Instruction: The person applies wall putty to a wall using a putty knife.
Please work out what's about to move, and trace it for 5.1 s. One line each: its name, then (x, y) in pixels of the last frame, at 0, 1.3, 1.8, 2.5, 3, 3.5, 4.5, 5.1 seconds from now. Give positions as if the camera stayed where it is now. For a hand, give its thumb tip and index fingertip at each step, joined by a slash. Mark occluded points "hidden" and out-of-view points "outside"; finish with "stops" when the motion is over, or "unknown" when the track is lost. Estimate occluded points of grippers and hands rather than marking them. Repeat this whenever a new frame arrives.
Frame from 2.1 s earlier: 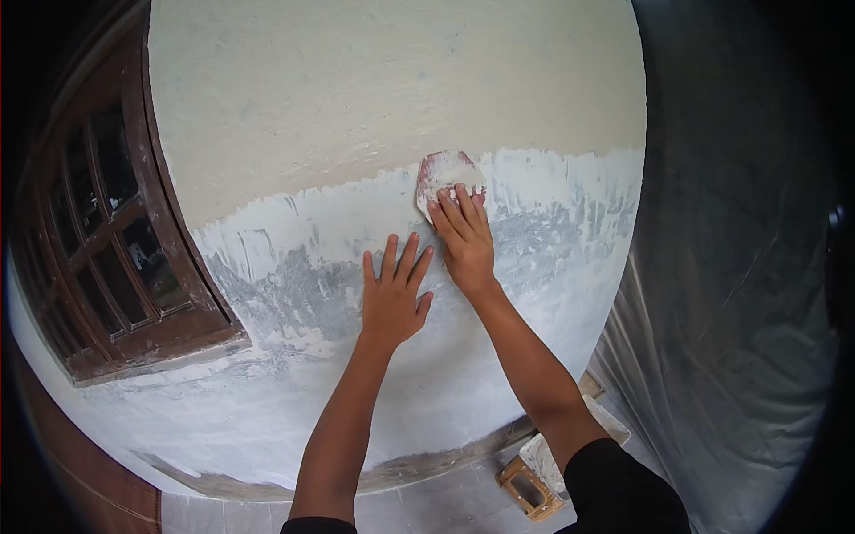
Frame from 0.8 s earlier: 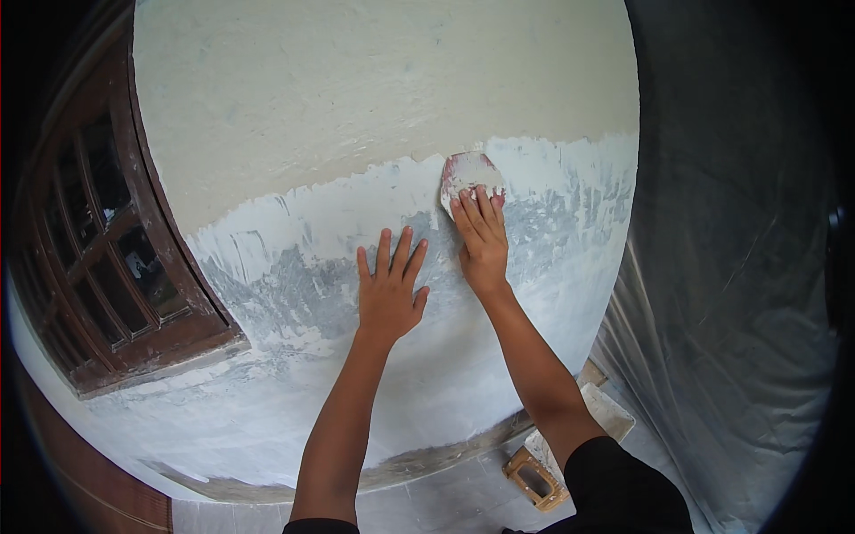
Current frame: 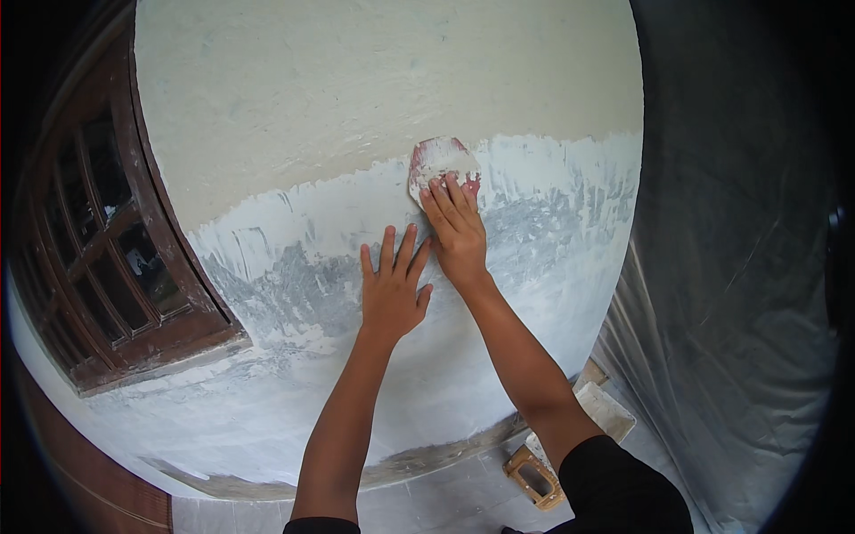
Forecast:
red plastic putty knife: (444, 171) (482, 176) (497, 180) (498, 172) (514, 162) (495, 168) (525, 240) (576, 416)
right hand: (439, 220)/(426, 191) (482, 222)/(466, 189) (490, 225)/(476, 191) (519, 182)/(516, 166) (518, 209)/(516, 172) (485, 208)/(481, 178) (539, 273)/(538, 247) (587, 416)/(584, 410)

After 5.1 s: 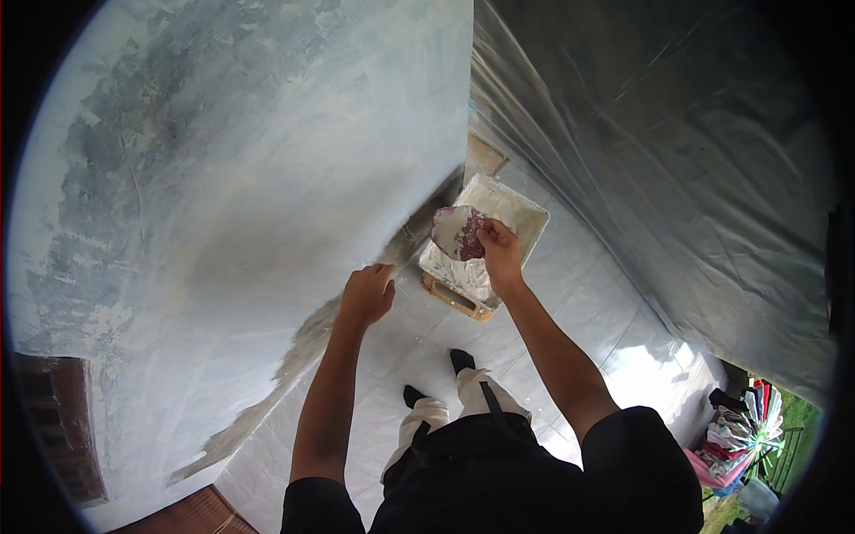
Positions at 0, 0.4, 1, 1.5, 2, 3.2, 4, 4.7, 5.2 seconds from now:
red plastic putty knife: (462, 232) (513, 297) (515, 305) (505, 294) (529, 314) (484, 271) (491, 259) (492, 224) (494, 132)
left hand: (388, 283)/(391, 267) (446, 333)/(448, 320) (463, 342)/(466, 324) (466, 348)/(470, 331) (461, 357)/(464, 342) (452, 348)/(452, 332) (441, 345)/(441, 328) (426, 310)/(424, 290) (378, 232)/(376, 205)
right hand: (477, 230)/(471, 222) (525, 296)/(521, 292) (528, 304)/(524, 301) (512, 316)/(502, 305) (534, 327)/(526, 317) (490, 257)/(490, 255) (502, 247)/(496, 245) (502, 212)/(498, 209) (510, 132)/(499, 119)

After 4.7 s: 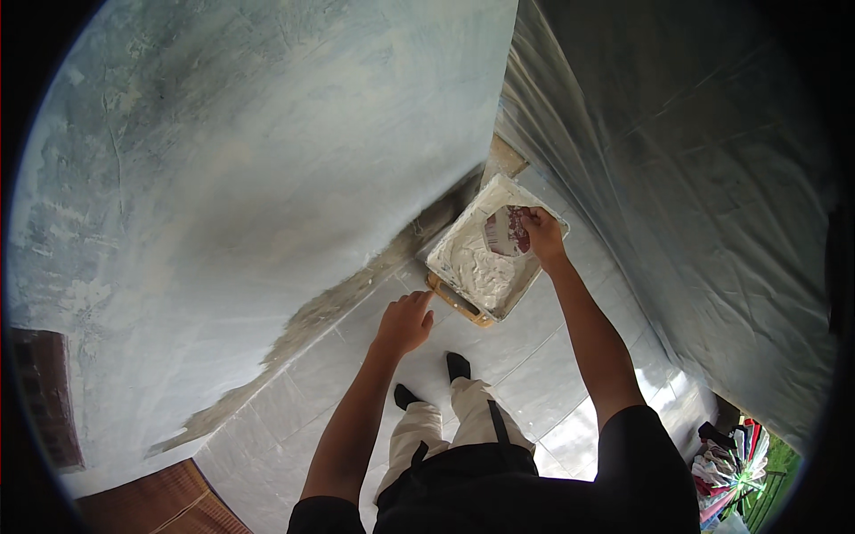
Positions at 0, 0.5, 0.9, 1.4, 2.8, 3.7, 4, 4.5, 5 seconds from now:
red plastic putty knife: (509, 230) (526, 132) outside hidden hidden hidden hidden hidden hidden
left hand: (429, 314)/(430, 292) (388, 225)/(390, 196) (272, 109)/(273, 57) (189, 86)/(150, 30) (219, 110)/(173, 31) unknown
right hand: (521, 219)/(517, 215) (543, 134)/(533, 118) outside unknown

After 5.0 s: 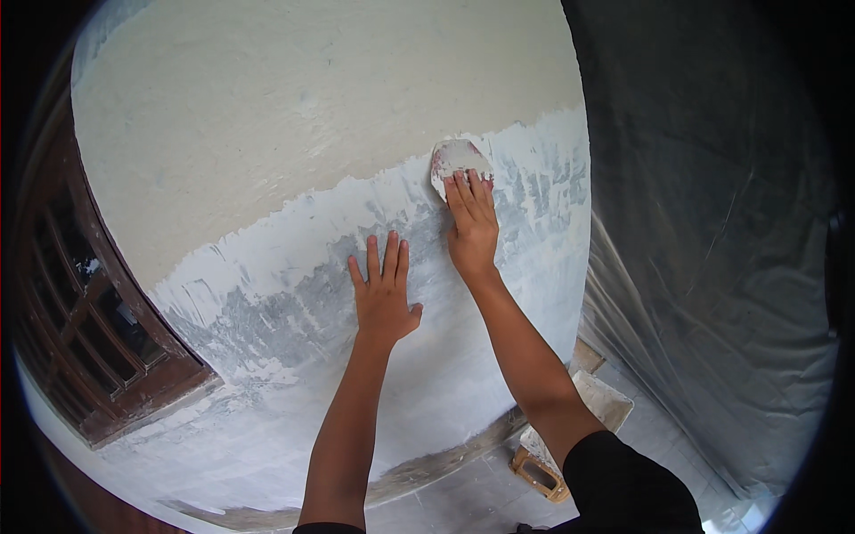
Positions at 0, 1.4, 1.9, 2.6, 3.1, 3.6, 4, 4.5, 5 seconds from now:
red plastic putty knife: (461, 170) (463, 174) (461, 169) (461, 165) (464, 179) (460, 182) (464, 187) (537, 284) (583, 421)
right hand: (463, 208)/(449, 175) (460, 215)/(448, 182) (481, 177)/(475, 165) (463, 204)/(449, 174) (463, 220)/(450, 188) (462, 225)/(447, 190) (465, 228)/(451, 198) (553, 294)/(553, 281) (593, 420)/(591, 414)

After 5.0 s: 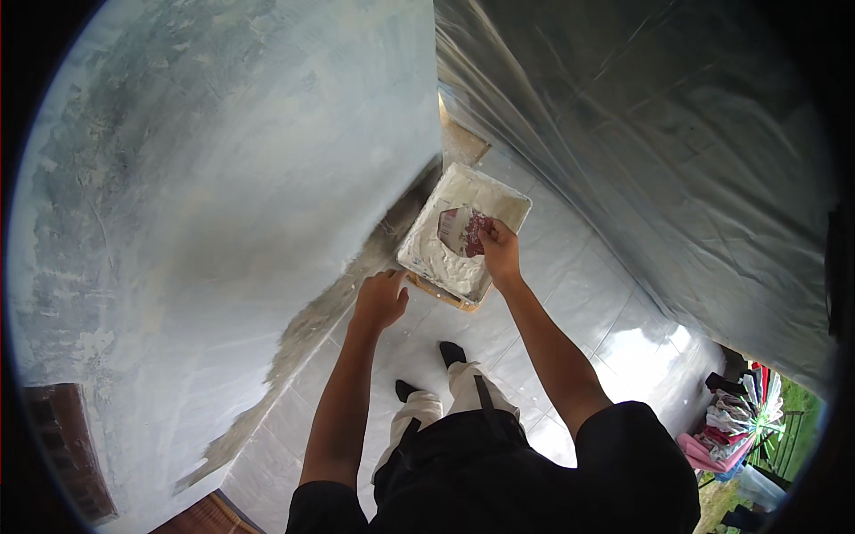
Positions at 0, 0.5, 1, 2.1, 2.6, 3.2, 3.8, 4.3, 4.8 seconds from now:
red plastic putty knife: (465, 231) (493, 290) (503, 298) (495, 271) (480, 256) (491, 264) (471, 198) (362, 75) hidden
left hand: (401, 291)/(402, 271) (441, 338)/(443, 318) (449, 346)/(453, 320) (443, 349)/(443, 328) (438, 350)/(438, 329) (433, 355)/(431, 335) (416, 306)/(411, 281) (327, 205)/(308, 157) (177, 136)/(147, 82)
right hand: (478, 229)/(474, 220) (503, 288)/(501, 284) (514, 298)/(512, 294) (505, 269)/(503, 258) (486, 245)/(483, 240) (498, 251)/(494, 250) (489, 194)/(480, 184) (392, 80)/(376, 63) unknown

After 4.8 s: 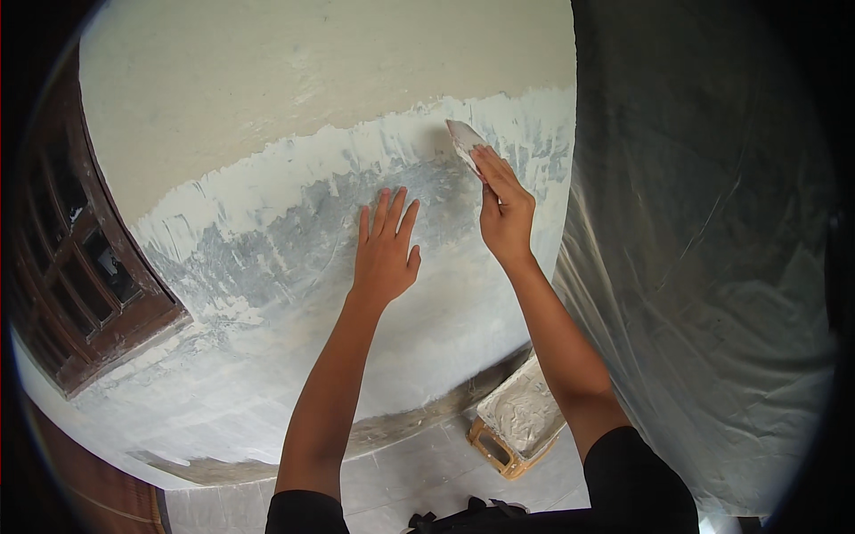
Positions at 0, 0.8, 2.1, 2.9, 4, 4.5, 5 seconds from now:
red plastic putty knife: (469, 147) (442, 141) (450, 131) (479, 126) (468, 111) (476, 107) (484, 105)
left hand: (413, 250)/(415, 205) (417, 245)/(402, 182) stops
right hand: (486, 180)/(478, 153) (440, 176)/(427, 151) (444, 172)/(434, 143) (486, 155)/(486, 132) (491, 99)/(485, 88) (495, 98)/(489, 87) (502, 96)/(497, 84)

